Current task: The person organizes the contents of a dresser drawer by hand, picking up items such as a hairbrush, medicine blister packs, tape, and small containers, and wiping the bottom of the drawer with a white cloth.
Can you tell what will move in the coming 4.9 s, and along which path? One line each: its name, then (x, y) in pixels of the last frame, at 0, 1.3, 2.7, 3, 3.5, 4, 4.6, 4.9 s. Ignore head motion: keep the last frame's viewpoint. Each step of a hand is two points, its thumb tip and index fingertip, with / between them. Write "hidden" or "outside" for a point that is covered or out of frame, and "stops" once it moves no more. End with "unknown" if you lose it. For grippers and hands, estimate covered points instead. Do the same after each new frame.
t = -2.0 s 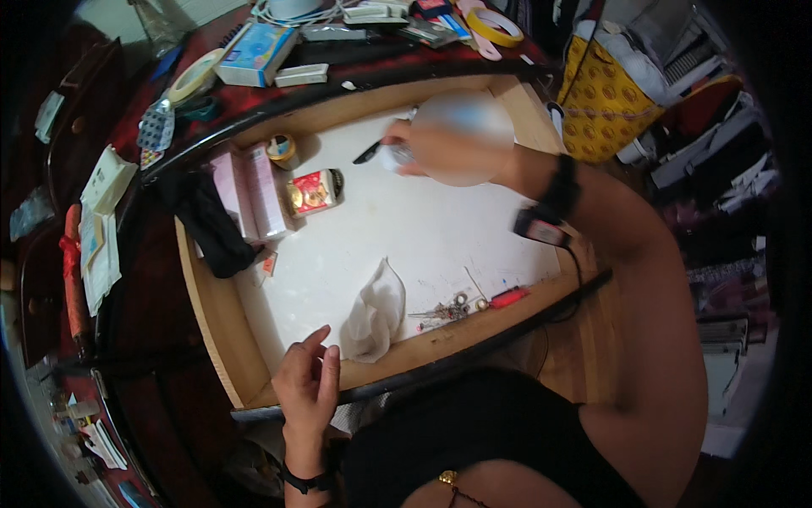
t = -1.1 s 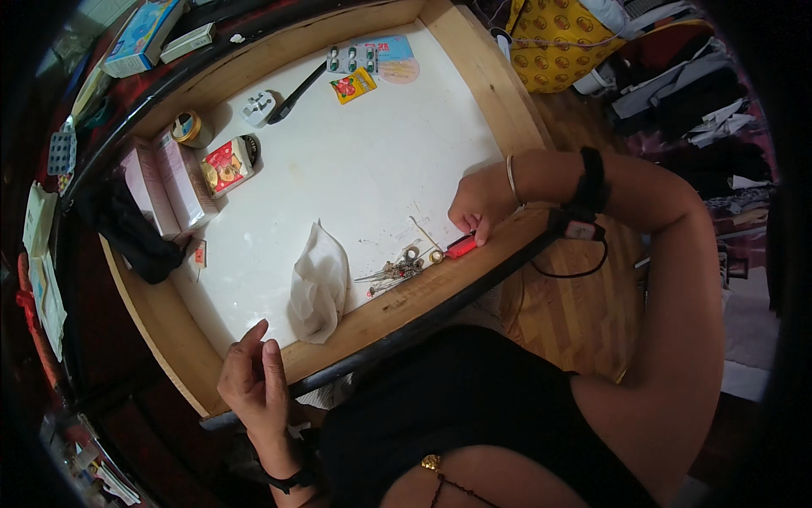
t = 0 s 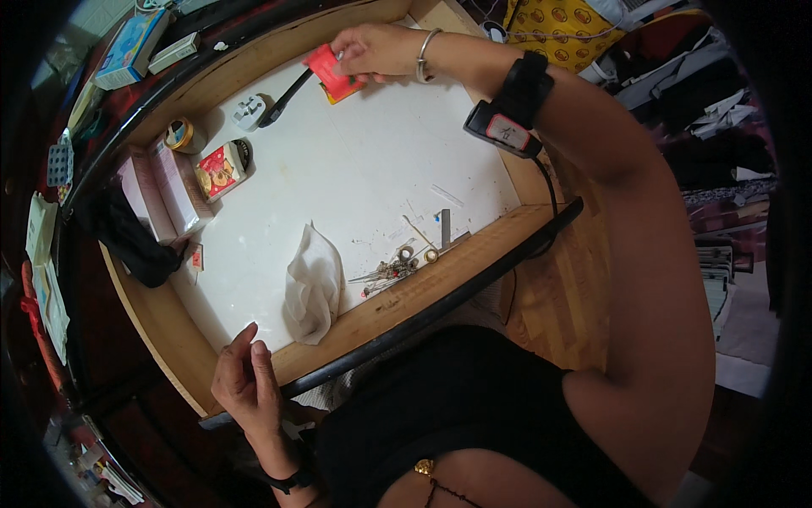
red sachet: (329, 67) (308, 91) stops
flat metal razor blade: (445, 227) (406, 202) (406, 202) (405, 202) (335, 257) (302, 279) (287, 279) (277, 276)
flat metal razor blade: (455, 243) (418, 216) hidden hidden (338, 241) (311, 268) (281, 278) (255, 297)
left hand: (257, 343)/(250, 331) (253, 345)/(249, 334) (294, 356)/(289, 337) (323, 360)/(318, 342) (327, 301)/(329, 285) (320, 301)/(327, 305) (308, 300)/(312, 299) (300, 298)/(304, 292)
right hand: (338, 80)/(341, 65) (441, 213)/(432, 199) (423, 211)/(424, 189) (419, 210)/(422, 195) (347, 256)/(358, 250) (328, 290)/(329, 280) (329, 258)/(327, 252) (301, 275)/(305, 266)

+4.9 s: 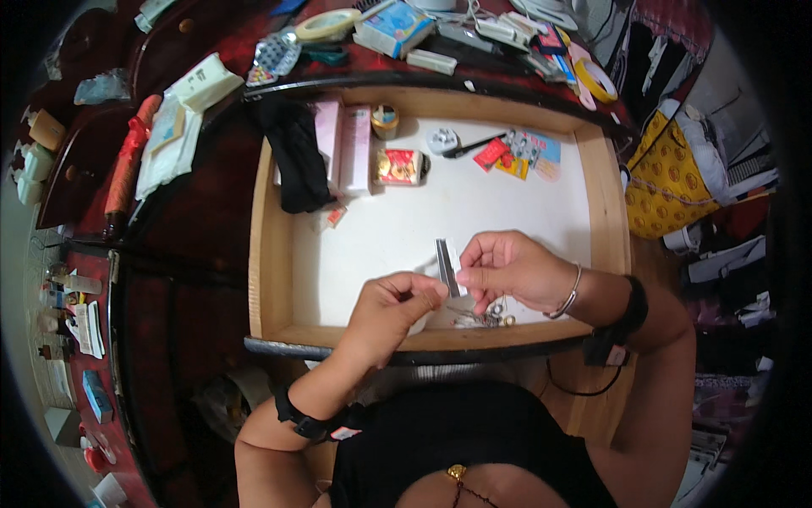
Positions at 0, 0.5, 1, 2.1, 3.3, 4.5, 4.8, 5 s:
flat metal razor blade: (444, 267) (474, 84) hidden hidden hidden hidden hidden hidden
small silver chain: (482, 320) (482, 320) (482, 320) hidden (550, 207) hidden hidden hidden
white cloth: (438, 286) (438, 286) (438, 286) (438, 286) (438, 286) (438, 286) (413, 309) (411, 267)
left hand: (443, 292)/(443, 291) (404, 292)/(417, 289) (370, 314)/(371, 302) (345, 306)/(343, 301) (340, 309)/(342, 305) (342, 305)/(343, 299) stops
right hand: (464, 276)/(459, 273) (496, 105)/(495, 100) (508, 92)/(499, 79) (494, 316)/(485, 317) (570, 188)/(563, 180) (472, 274)/(453, 267) (426, 294)/(417, 291) (430, 237)/(419, 231)

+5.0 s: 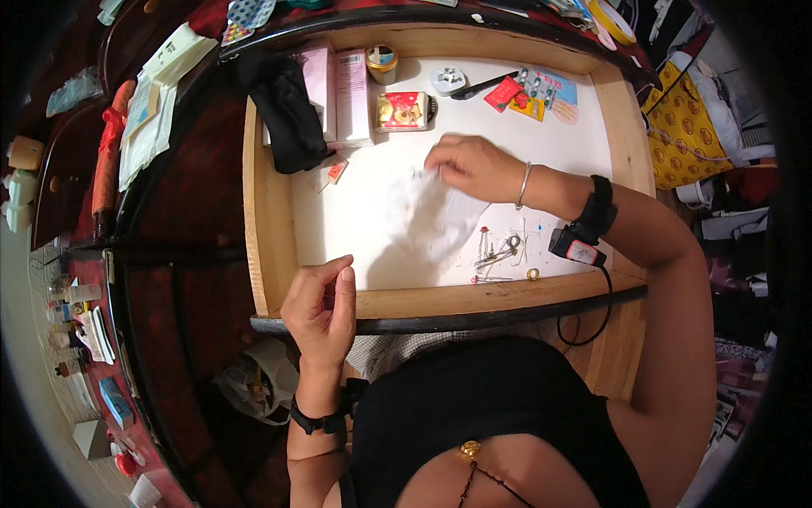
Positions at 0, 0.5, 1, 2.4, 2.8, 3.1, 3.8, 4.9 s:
white cloth: (425, 216) (352, 225) (484, 223) hidden (551, 258) (553, 260) stops
bunch of pins and needles: (497, 253) (497, 253) (497, 253) (497, 253) (497, 253) (497, 253) (497, 253) (493, 195)
left hand: (347, 269)/(346, 259) (349, 277)/(347, 267) (345, 290)/(344, 277) (338, 284)/(339, 275) (339, 282)/(340, 272) (339, 279)/(341, 270) (345, 279)/(345, 269) (441, 233)/(456, 225)
right hand: (443, 181)/(429, 176) (390, 241)/(352, 239) (520, 226)/(488, 227) (579, 267)/(575, 267) (565, 269)/(563, 259) (529, 279)/(526, 280) (508, 250)/(500, 224) (510, 200)/(486, 198)

